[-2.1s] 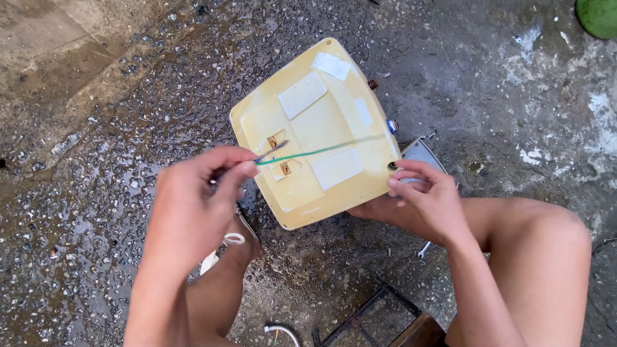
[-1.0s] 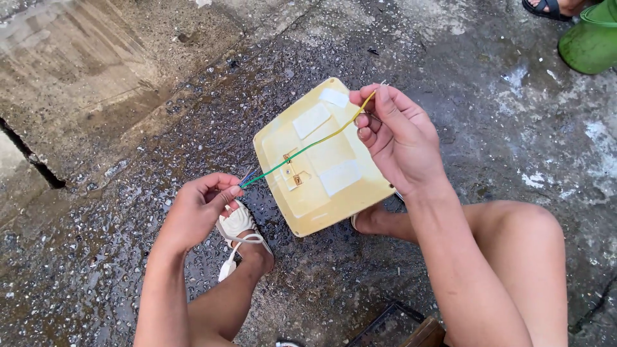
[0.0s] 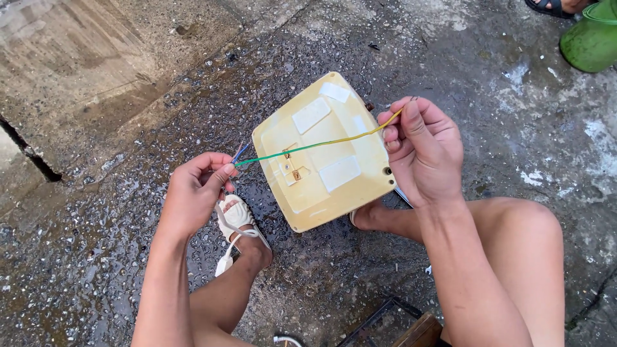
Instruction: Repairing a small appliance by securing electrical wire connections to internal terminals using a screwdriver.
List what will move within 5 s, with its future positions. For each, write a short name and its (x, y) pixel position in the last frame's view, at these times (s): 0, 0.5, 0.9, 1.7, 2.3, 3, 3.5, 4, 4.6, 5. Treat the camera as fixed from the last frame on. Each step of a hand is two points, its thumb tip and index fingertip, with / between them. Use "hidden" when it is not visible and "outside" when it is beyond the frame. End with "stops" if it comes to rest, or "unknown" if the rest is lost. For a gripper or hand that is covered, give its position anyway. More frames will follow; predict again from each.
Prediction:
white power cord with coloured wires: (218, 177) (236, 185) (246, 199) (253, 200) (279, 213) (251, 197) (251, 194) (292, 186) (310, 181) (309, 182)
left hand: (229, 166)/(236, 166) (247, 175)/(255, 172) (258, 190)/(267, 189) (269, 196)/(271, 191) (292, 212)/(297, 207) (262, 196)/(266, 188) (258, 184)/(268, 184) (293, 174)/(304, 174) (318, 186)/(320, 181) (321, 183)/(320, 182)
right hand: (413, 105)/(397, 108) (382, 106)/(381, 98) (401, 89)/(402, 83) (398, 113)/(391, 101) (417, 104)/(419, 97) (394, 135)/(386, 129) (362, 179)/(356, 174) (374, 176)/(368, 172) (383, 194)/(373, 191) (395, 197)/(387, 195)

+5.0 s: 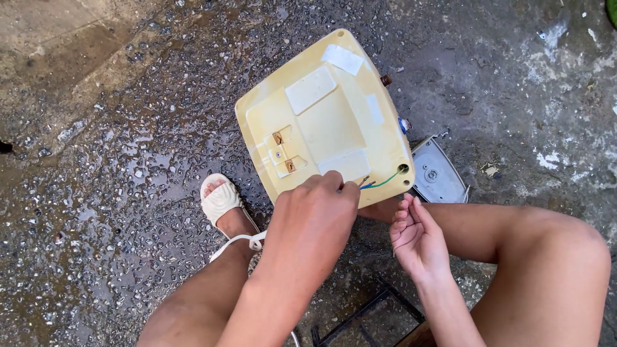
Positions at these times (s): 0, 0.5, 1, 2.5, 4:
white power cord with coloured wires: (323, 202) (315, 210) (311, 198) (307, 197) (299, 203)
left hand: (339, 205)/(338, 202) (373, 182)/(374, 188) (361, 164)/(366, 170) (359, 167)/(363, 173) (344, 167)/(350, 166)
right hand: (418, 202)/(408, 197) (433, 202)/(424, 195) (459, 204)/(450, 196) (403, 173)/(400, 163) (415, 179)/(411, 168)

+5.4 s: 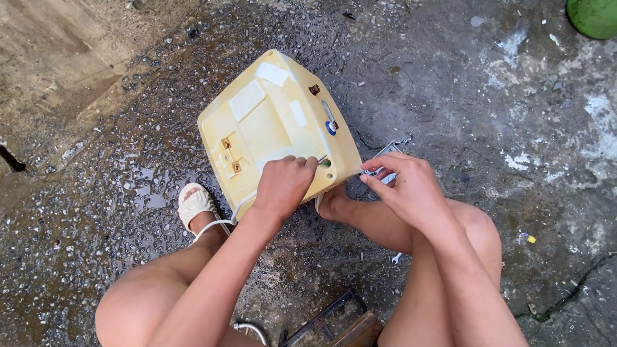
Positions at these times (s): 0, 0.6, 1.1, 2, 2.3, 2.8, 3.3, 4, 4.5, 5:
white power cord with coloured wires: (251, 198) (248, 197) (252, 190) (259, 204) (253, 222) (245, 234) (230, 240) (232, 228) (248, 218) (256, 220)
left hand: (300, 166)/(303, 171) (297, 168)/(300, 171) (301, 164)/(306, 165) (321, 171)/(322, 163) (320, 191)/(323, 172) (298, 221)/(290, 209) (277, 221)/(283, 223) (274, 200)/(280, 199) (278, 189)/(277, 195) (284, 203)/(284, 204)
right hand: (370, 181)/(364, 171) (368, 180)/(362, 170) (361, 182)/(357, 173) (358, 190)/(356, 180) (357, 192)/(355, 182) (362, 186)/(367, 177) (362, 177)/(365, 164) (335, 184)/(329, 170) (337, 178)/(331, 169) (342, 177)/(335, 169)

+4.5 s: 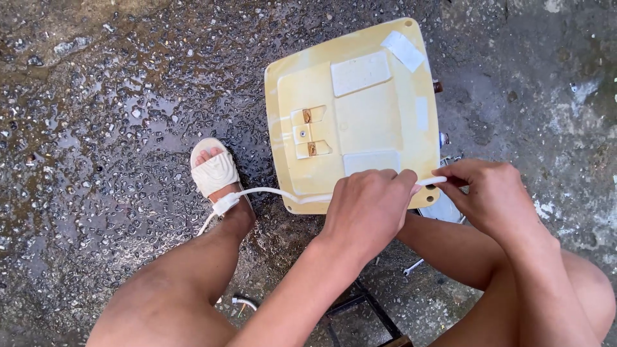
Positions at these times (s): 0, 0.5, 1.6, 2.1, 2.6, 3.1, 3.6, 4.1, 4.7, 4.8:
white power cord with coloured wires: (326, 199) (331, 203) (328, 202) (324, 188) (324, 189) (327, 209) (334, 213) (341, 195) (352, 211) (350, 207)
left hand: (410, 187)/(398, 192) (397, 202)/(396, 203) (408, 191)/(396, 197) (394, 190)/(383, 196) (390, 181)/(385, 182) (382, 195)/(383, 193) (394, 200)/(397, 194) (415, 193)/(420, 179) (424, 184)/(418, 177) (423, 183)/(417, 174)
right hand: (448, 187)/(443, 174) (449, 186)/(442, 174) (447, 181)/(446, 174) (485, 186)/(483, 167) (482, 187)/(479, 170) (480, 182)/(477, 172) (475, 187)/(476, 176) (439, 168)/(430, 170) (403, 151)/(386, 153) (403, 150)/(386, 152)

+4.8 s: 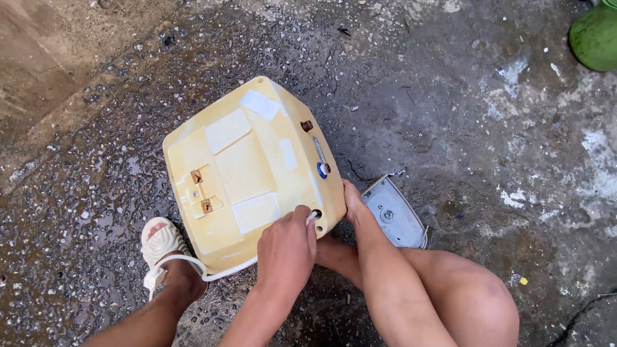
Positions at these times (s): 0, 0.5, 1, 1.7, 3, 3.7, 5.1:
cream-yellow water heater: (255, 176) (248, 169) (235, 171) (204, 180) stops
white power cord with coloured wires: (239, 268) (203, 279) (137, 269) (135, 264) (122, 282) (125, 287) (149, 264)
left hand: (309, 225)/(305, 217) (275, 238)/(268, 232) (210, 246)/(216, 243) (178, 275)/(183, 268) (174, 289)/(172, 287) (175, 291)/(173, 293) (173, 287)/(191, 287)
right hand: (345, 181)/(332, 187) (337, 174)/(324, 180) (320, 169)/(309, 186) (298, 187)/(293, 182) (307, 169)/(304, 174) (304, 173)/(304, 178) (316, 165)/(309, 172)

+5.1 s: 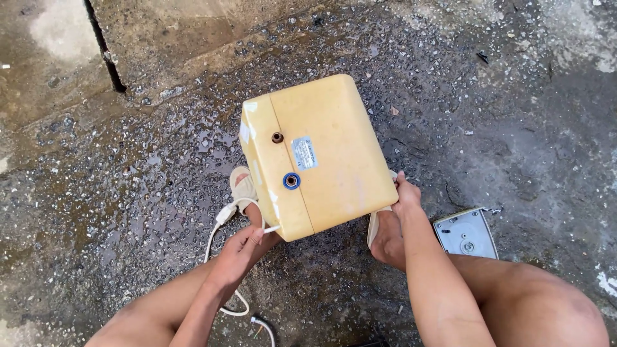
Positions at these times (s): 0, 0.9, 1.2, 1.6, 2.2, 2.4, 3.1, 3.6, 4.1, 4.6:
cream-yellow water heater: (317, 156) (317, 156) (317, 156) (317, 156) (317, 156) (317, 156) (308, 155) (304, 151) (328, 151) (345, 166)
white power cord with coloured wires: (241, 204) (246, 210) (250, 212) (245, 213) (232, 222) (229, 226) (219, 241) (219, 241) (219, 241) (224, 214)
left hand: (261, 231)/(270, 237) (250, 226)/(260, 243) (255, 224)/(265, 248) (256, 224)/(261, 241) (257, 217)/(265, 227) (253, 215)/(265, 238) (253, 200)/(251, 197) (245, 189)/(249, 197) (260, 180)/(273, 199) (259, 150)/(280, 158)
right hand: (402, 174)/(394, 178) (430, 163)/(421, 169) (436, 164)/(429, 169) (460, 160)/(449, 165) (388, 176)/(378, 183) (385, 179)/(382, 185) (385, 161)/(379, 176) (381, 159)/(374, 173) (409, 168)/(402, 177) (377, 214)/(377, 211)

